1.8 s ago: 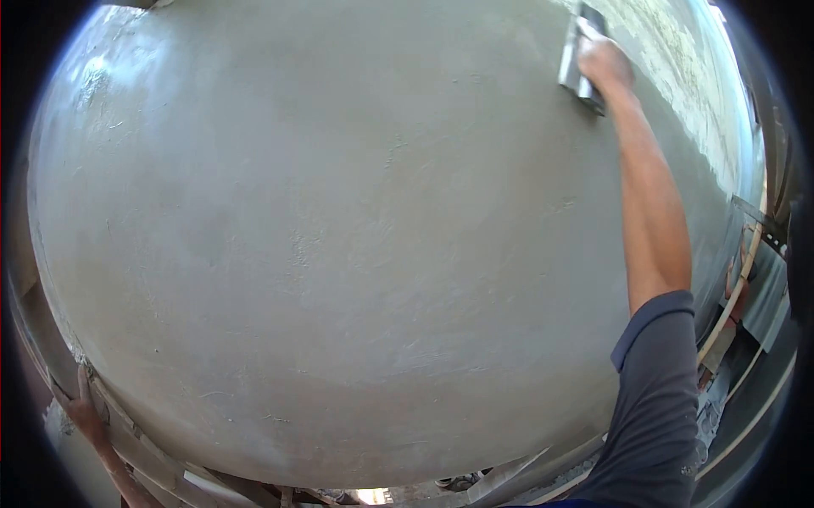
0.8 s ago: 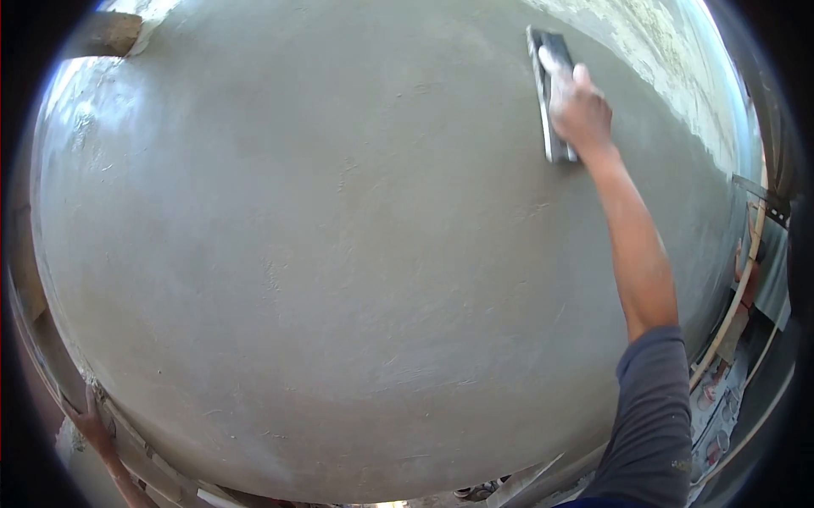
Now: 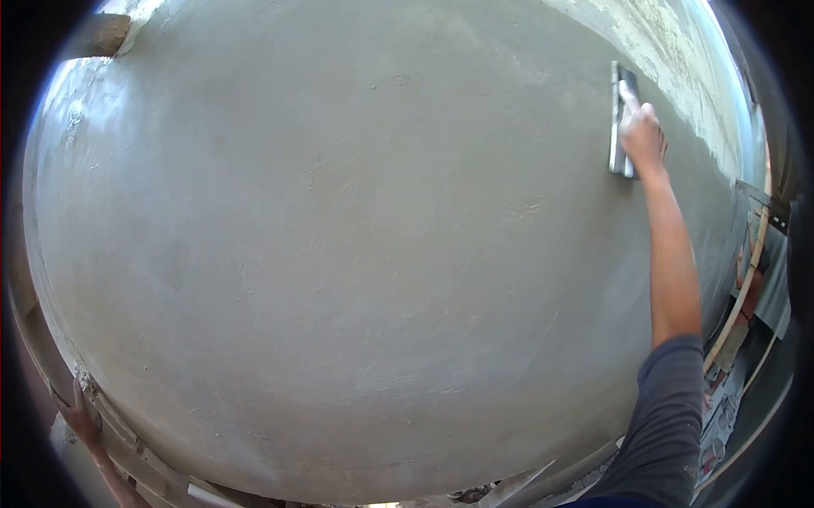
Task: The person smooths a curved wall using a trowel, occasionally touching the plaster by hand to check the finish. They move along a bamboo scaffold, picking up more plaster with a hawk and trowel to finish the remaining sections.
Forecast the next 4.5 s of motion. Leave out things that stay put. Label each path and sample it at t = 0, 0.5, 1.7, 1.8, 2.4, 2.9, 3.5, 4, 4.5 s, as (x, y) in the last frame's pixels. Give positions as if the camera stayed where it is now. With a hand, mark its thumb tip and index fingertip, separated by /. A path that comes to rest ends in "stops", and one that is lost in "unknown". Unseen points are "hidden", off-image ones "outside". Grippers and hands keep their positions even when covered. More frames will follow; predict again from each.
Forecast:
rectangular steel plastering trowel: (625, 119) (617, 113) (576, 136) (596, 102) (522, 125) (512, 70) (551, 95) (503, 29) (416, 54)
right hand: (625, 102)/(619, 80) (626, 111)/(623, 91) (589, 113)/(574, 84) (601, 88)/(587, 62) (545, 92)/(533, 71) (522, 48)/(502, 21) (555, 69)/(541, 44) (487, 13)/(489, 10) (418, 49)/(408, 30)

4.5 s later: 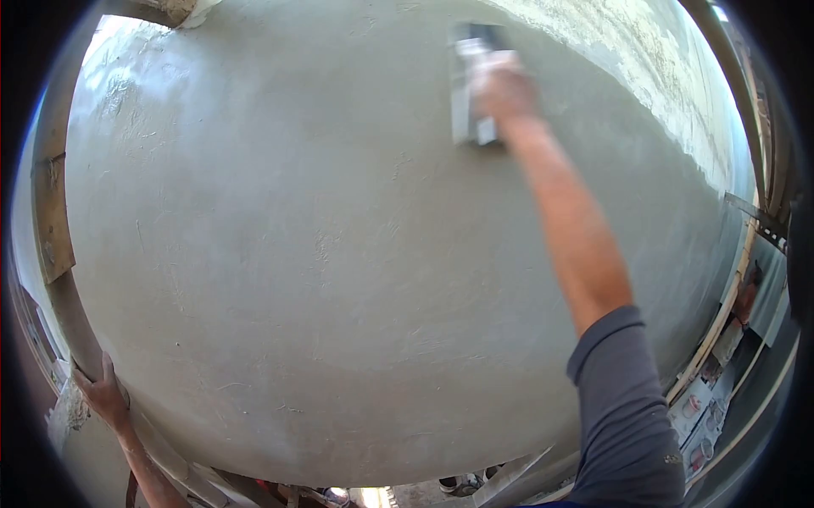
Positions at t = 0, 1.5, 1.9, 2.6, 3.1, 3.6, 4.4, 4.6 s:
rectangular steel plastering trowel: (477, 84) (604, 112) (624, 145) (639, 183) (610, 188) (634, 206) (604, 204) (649, 206)
right hand: (480, 81)/(472, 63) (613, 105)/(609, 90) (632, 137)/(630, 123) (646, 178)/(647, 163) (621, 178)/(623, 164) (638, 199)/(650, 195) (612, 195)/(614, 189) (652, 197)/(654, 197)

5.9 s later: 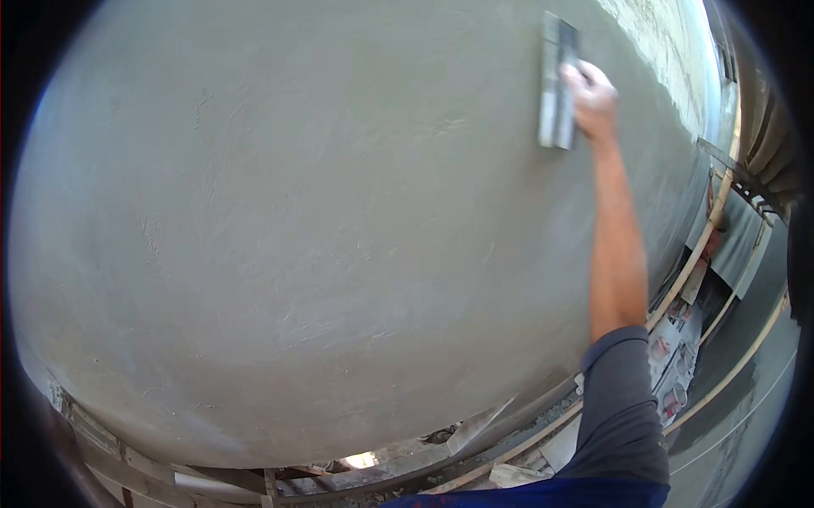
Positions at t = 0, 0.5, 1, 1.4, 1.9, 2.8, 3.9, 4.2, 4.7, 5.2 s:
rectangular steel plastering trowel: (558, 81) (604, 153) (307, 202) (510, 169) (352, 216) (530, 165) (443, 417) (531, 398) (625, 250) (617, 230)
right hand: (567, 70)/(570, 66) (607, 137)/(608, 140) (347, 218)/(360, 192) (512, 156)/(523, 151) (355, 211)/(378, 196) (535, 153)/(551, 154) (451, 406)/(451, 400) (545, 386)/(532, 385) (631, 244)/(631, 241) unknown

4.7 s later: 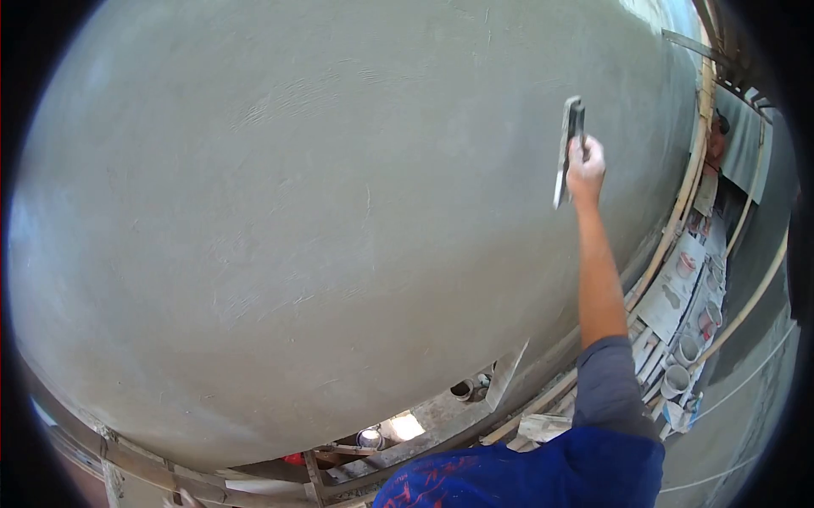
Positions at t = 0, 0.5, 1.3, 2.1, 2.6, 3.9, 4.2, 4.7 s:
rectangular steel plastering trowel: (570, 151) (548, 130) (504, 92) hidden hidden (437, 86) (206, 199) (412, 151)

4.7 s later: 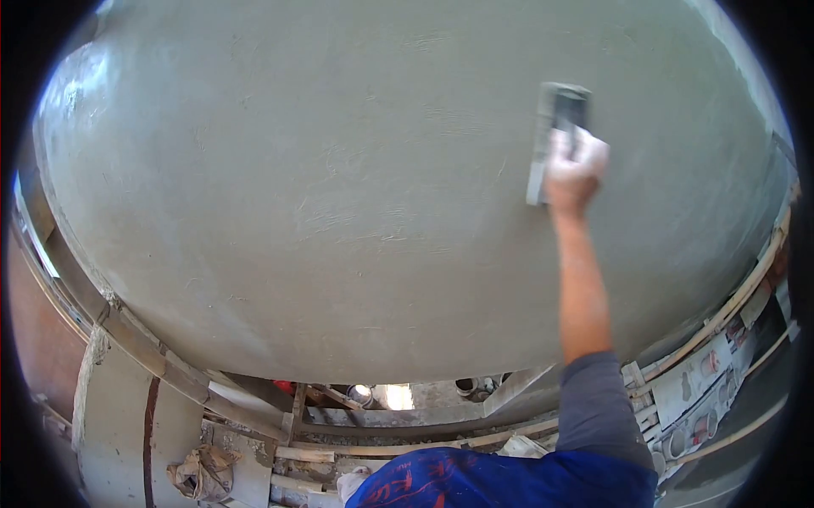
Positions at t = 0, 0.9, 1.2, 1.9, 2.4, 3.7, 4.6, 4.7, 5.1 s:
rectangular steel plastering trowel: (558, 144) (359, 164) (620, 177) (302, 224) (564, 230) (480, 390) (457, 292) (331, 225) (158, 89)
left hand: (312, 495)/(302, 489) (316, 495)/(300, 486) (320, 493)/(302, 486) (320, 505)/(306, 499) (321, 499)/(309, 489) (280, 375)/(240, 360) (189, 238)/(143, 223) (123, 262)/(79, 266) (83, 273)/(56, 278)
right hand: (562, 134)/(579, 135) (347, 171)/(356, 161) (627, 168)/(634, 175) (294, 227)/(301, 220) (565, 226)/(577, 229) (482, 382)/(483, 380) (459, 285)/(454, 268) (336, 226)/(332, 197) (155, 95)/(149, 82)

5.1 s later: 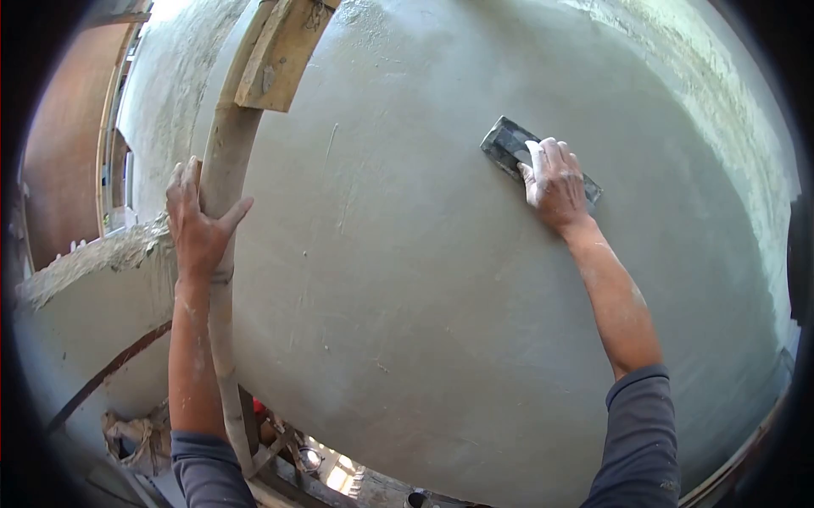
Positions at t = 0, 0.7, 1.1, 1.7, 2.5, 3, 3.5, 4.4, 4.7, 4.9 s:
rectangular steel plastering trowel: (539, 164) (553, 51) (543, 72) (537, 31) (583, 89) (638, 109) (620, 140) (642, 117) (644, 125) (635, 120)
left hand: (240, 202)/(193, 158) (236, 199)/(202, 147) (234, 202)/(202, 151) (234, 207)/(202, 151) (233, 208)/(201, 155) (228, 208)/(198, 157) (228, 205)/(196, 161) (227, 203)/(195, 167) (226, 206)/(192, 169) (223, 206)/(189, 174)
right hand: (529, 162)/(536, 146) (551, 33)/(543, 13) (545, 47)/(525, 30) (532, 17)/(522, 8) (597, 68)/(596, 59) (639, 93)/(630, 71) (626, 119)/(613, 94) (642, 99)/(632, 77) stops

